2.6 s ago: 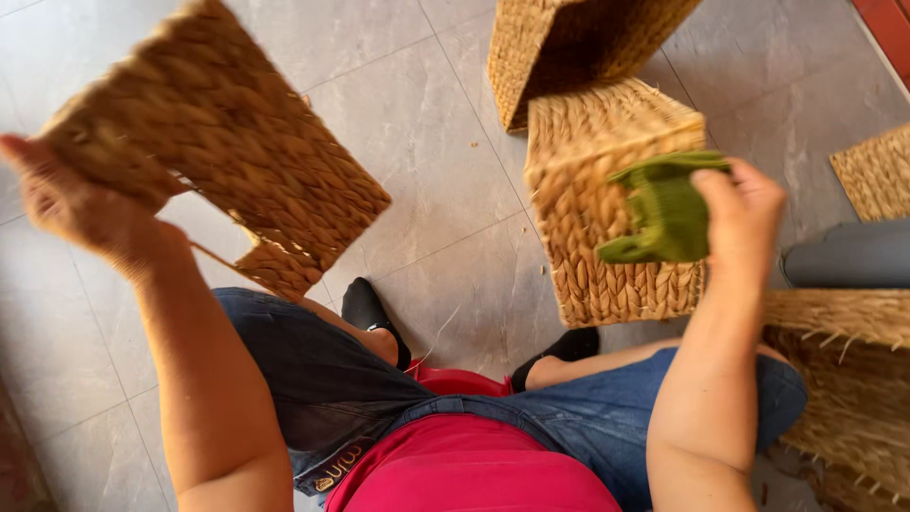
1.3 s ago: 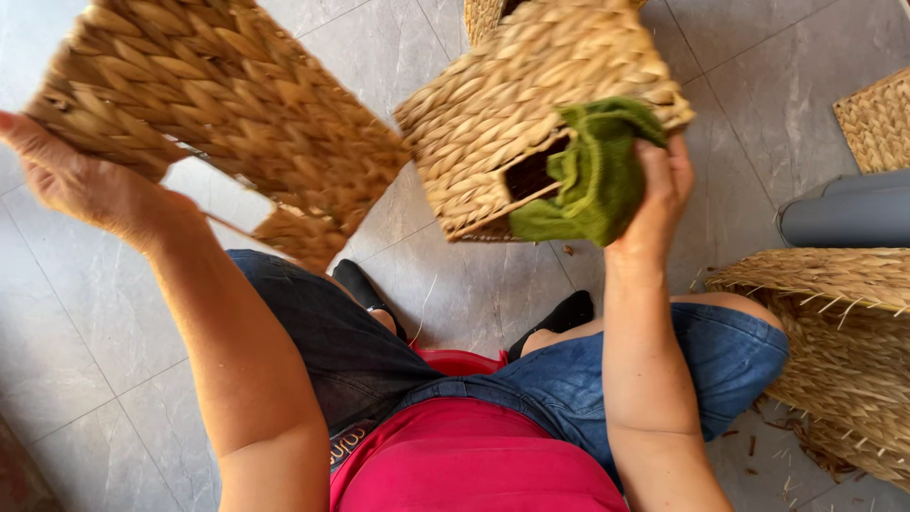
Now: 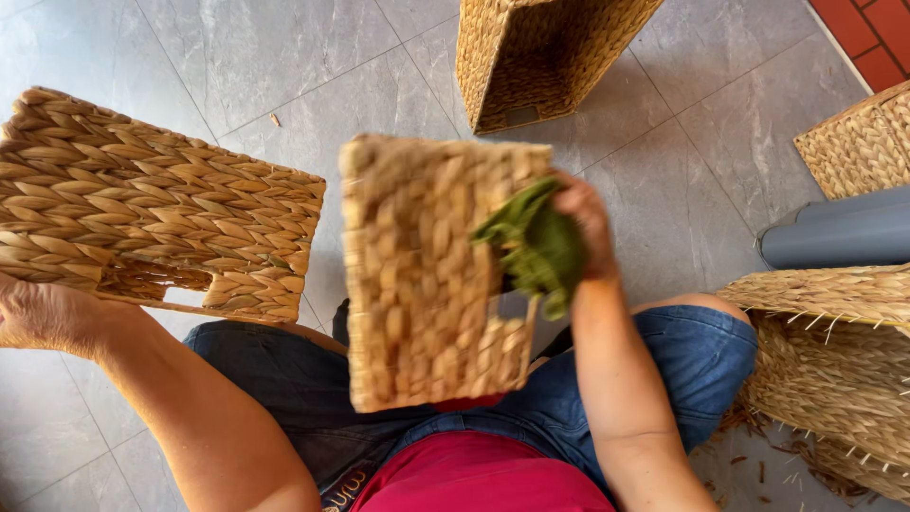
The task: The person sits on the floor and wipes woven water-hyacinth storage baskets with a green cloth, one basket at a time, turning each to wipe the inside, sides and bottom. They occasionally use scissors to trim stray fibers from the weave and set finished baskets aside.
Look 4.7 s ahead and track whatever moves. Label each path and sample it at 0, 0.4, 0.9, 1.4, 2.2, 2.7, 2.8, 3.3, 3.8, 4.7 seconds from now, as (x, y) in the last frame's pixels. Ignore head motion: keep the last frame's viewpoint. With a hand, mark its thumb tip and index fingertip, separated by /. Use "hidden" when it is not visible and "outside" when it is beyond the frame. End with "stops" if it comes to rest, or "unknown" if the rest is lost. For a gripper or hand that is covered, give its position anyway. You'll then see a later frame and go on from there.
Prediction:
woven basket with handle cutouts: (164, 206) (171, 209) (279, 214) (440, 338) (529, 477) (505, 396) (502, 391) (497, 441) (502, 421) (514, 401)
woven basket with handle cutouts: (441, 270) (456, 234) outside stops
green cloth: (537, 245) (577, 275) (581, 229) (653, 271) (692, 457) outside (388, 508) (579, 479) (429, 471) (460, 448)
left hand: outside outside/(20, 244) (106, 194)/(147, 216) (401, 201)/(376, 226) (558, 435)/(536, 388) (326, 345)/(372, 348) (324, 341)/(367, 346) (344, 400)/(382, 371) (339, 384)/(371, 376) (344, 366)/(377, 359)
right hand: (559, 202)/(534, 186) (587, 237)/(588, 228) (606, 204)/(606, 183) (722, 251)/(718, 222) (784, 477)/(769, 435) outside outside (593, 474)/(606, 477) (396, 479)/(375, 484) (409, 459)/(378, 466)

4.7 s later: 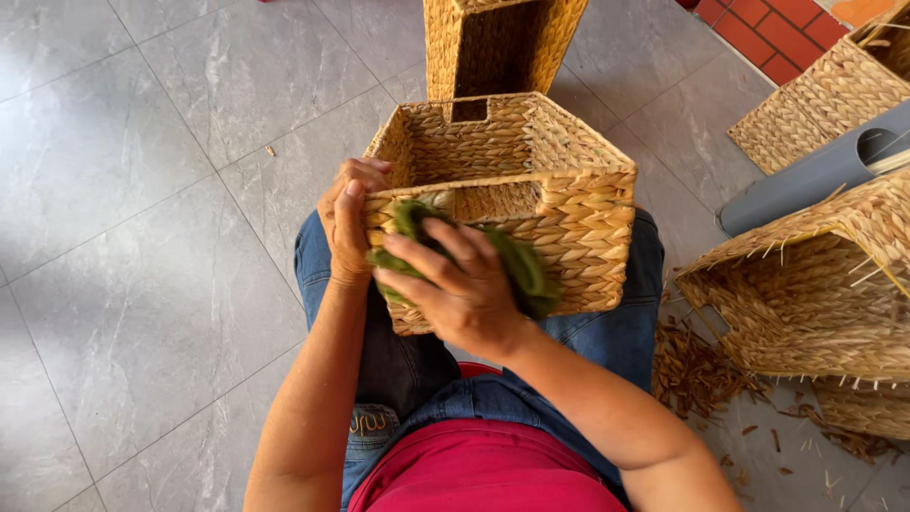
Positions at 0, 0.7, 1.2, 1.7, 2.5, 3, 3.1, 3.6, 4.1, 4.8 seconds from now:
woven basket with handle cutouts: (505, 206) (491, 208) (498, 203) (498, 203) (498, 203) (498, 203) (484, 207) (495, 202) stops
green cloth: (462, 259) (617, 230) (602, 265) (579, 291) (546, 265) (634, 243) (587, 223) (443, 248) (572, 231) (631, 198)
left hand: (353, 183)/(381, 196) (358, 174)/(367, 169) (578, 273)/(572, 235) (575, 216)/(558, 165) (532, 234)/(508, 235) (400, 185)/(402, 182) (359, 154)/(373, 138) (357, 167)/(394, 178) stops
right hand: (416, 284)/(389, 272) (650, 242)/(653, 219) (620, 262)/(618, 226) (671, 274)/(617, 215) (674, 328)/(673, 254) (613, 263)/(669, 212) (580, 252)/(640, 200) (447, 268)/(449, 237) (577, 243)/(588, 223) (608, 217)/(651, 184)

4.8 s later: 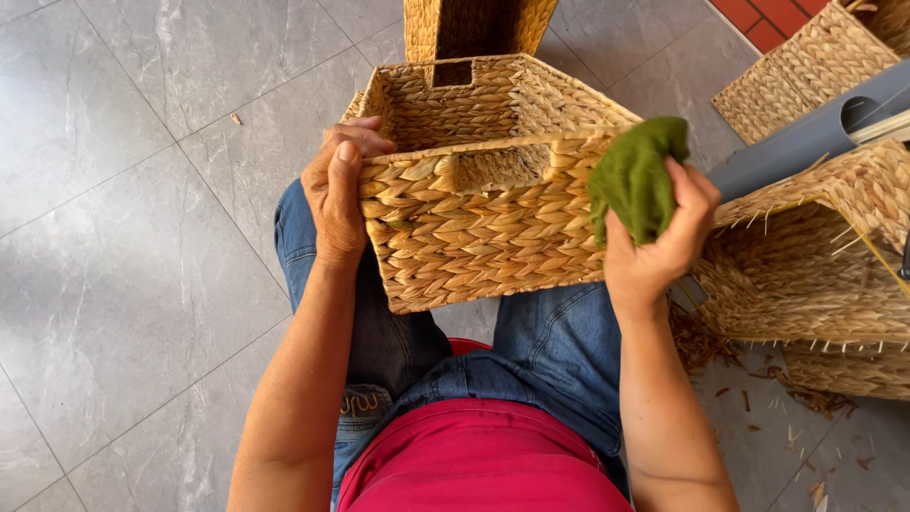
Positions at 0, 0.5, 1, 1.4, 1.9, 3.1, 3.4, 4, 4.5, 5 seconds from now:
green cloth: (637, 178) (367, 215) (611, 211) (395, 286) (603, 261) (532, 240) (418, 256) (540, 214) (465, 227) (449, 231)
left hand: (346, 145)/(382, 158) (332, 137)/(384, 147) (346, 138)/(390, 153) (333, 141)/(383, 154) (342, 141)/(388, 153) (350, 128)/(393, 138) (345, 128)/(390, 139) (342, 132)/(386, 140) stops
right hand: (611, 197)/(660, 164) (392, 246)/(380, 203) (606, 216)/(623, 196) (400, 297)/(373, 279) (593, 259)/(597, 246) (523, 269)/(531, 230) (418, 283)/(394, 258) (532, 234)/(545, 200) (459, 245)/(465, 213) (446, 254)/(441, 223)

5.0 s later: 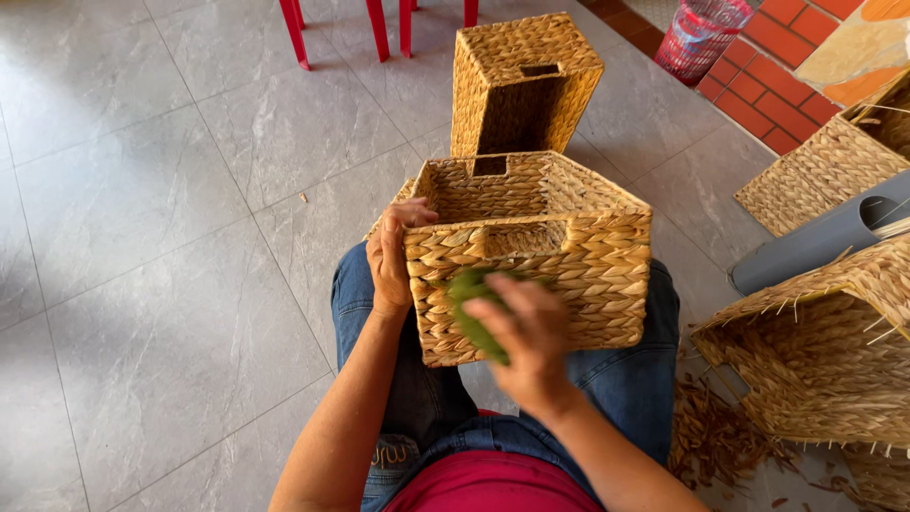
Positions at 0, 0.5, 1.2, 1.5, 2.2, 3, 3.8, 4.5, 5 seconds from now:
woven basket with handle cutouts: (526, 253) (526, 254) (526, 254) (520, 259) (523, 258) (522, 257) (536, 250) (544, 247) (525, 254)
green cloth: (481, 310) (595, 293) (473, 295) (621, 285) (540, 345) (475, 344) (439, 332) (492, 285) (597, 263)
right hand: (476, 332)/(473, 302) (586, 301)/(597, 280) (470, 312)/(472, 286) (606, 289)/(625, 271) (530, 355)/(533, 340) (464, 365)/(464, 343) (438, 355)/(412, 336) (480, 305)/(479, 273) (595, 272)/(604, 251)

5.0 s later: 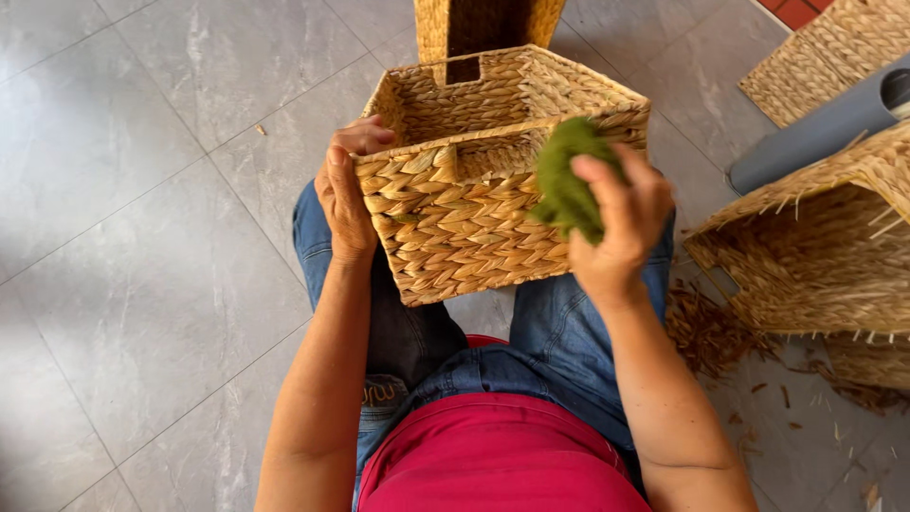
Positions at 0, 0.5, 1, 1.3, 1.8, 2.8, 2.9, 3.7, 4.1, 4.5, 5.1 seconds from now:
woven basket with handle cutouts: (498, 174) (500, 168) (515, 176) (492, 164) (447, 149) (485, 138) (491, 135) (472, 130) (471, 137) stops
green cloth: (576, 178) (420, 284) (628, 253) (614, 254) (693, 248) (659, 169) (660, 152) (545, 99) (527, 86) (446, 93) (526, 103)
left hand: (337, 150)/(380, 153) (329, 148)/(377, 156) (507, 125)/(501, 104) (654, 103)/(604, 117) (445, 21)/(437, 44) (348, 39)/(347, 71) (358, 42)/(356, 62) (363, 42)/(351, 81) (363, 50)/(353, 83) (355, 43)/(345, 87) (352, 38)/(341, 87)
right hand: (575, 187)/(583, 162) (427, 309)/(401, 302) (615, 255)/(621, 252) (612, 260)/(618, 249) (697, 272)/(735, 233) (669, 172)/(681, 134) (667, 159)/(688, 116) (560, 124)/(538, 91) (497, 117)/(495, 81) (426, 136)/(410, 94) (494, 140)/(485, 113)

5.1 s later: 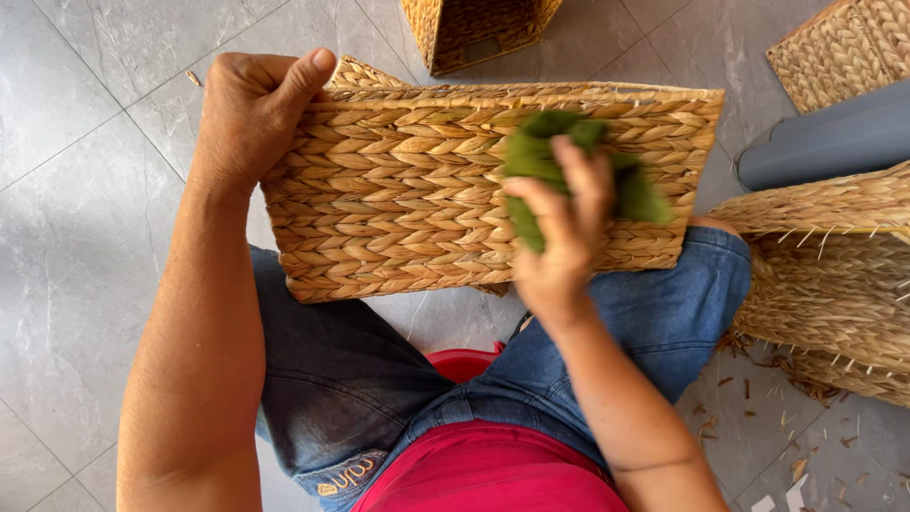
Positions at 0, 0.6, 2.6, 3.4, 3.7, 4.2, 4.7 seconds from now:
green cloth: (569, 174) (536, 222) (519, 218) (518, 217) (479, 210) (578, 154) (396, 135)
left hand: (331, 57)/(315, 113) (326, 56)/(313, 110) outside (305, 59)/(295, 29) (338, 70)/(312, 107) (348, 74)/(334, 88) (335, 69)/(329, 82)
right hand: (521, 206)/(517, 186) (507, 250)/(503, 239) (479, 247)/(469, 230) (478, 255)/(470, 233) (426, 236)/(422, 213) (568, 171)/(573, 151) (373, 182)/(347, 146)

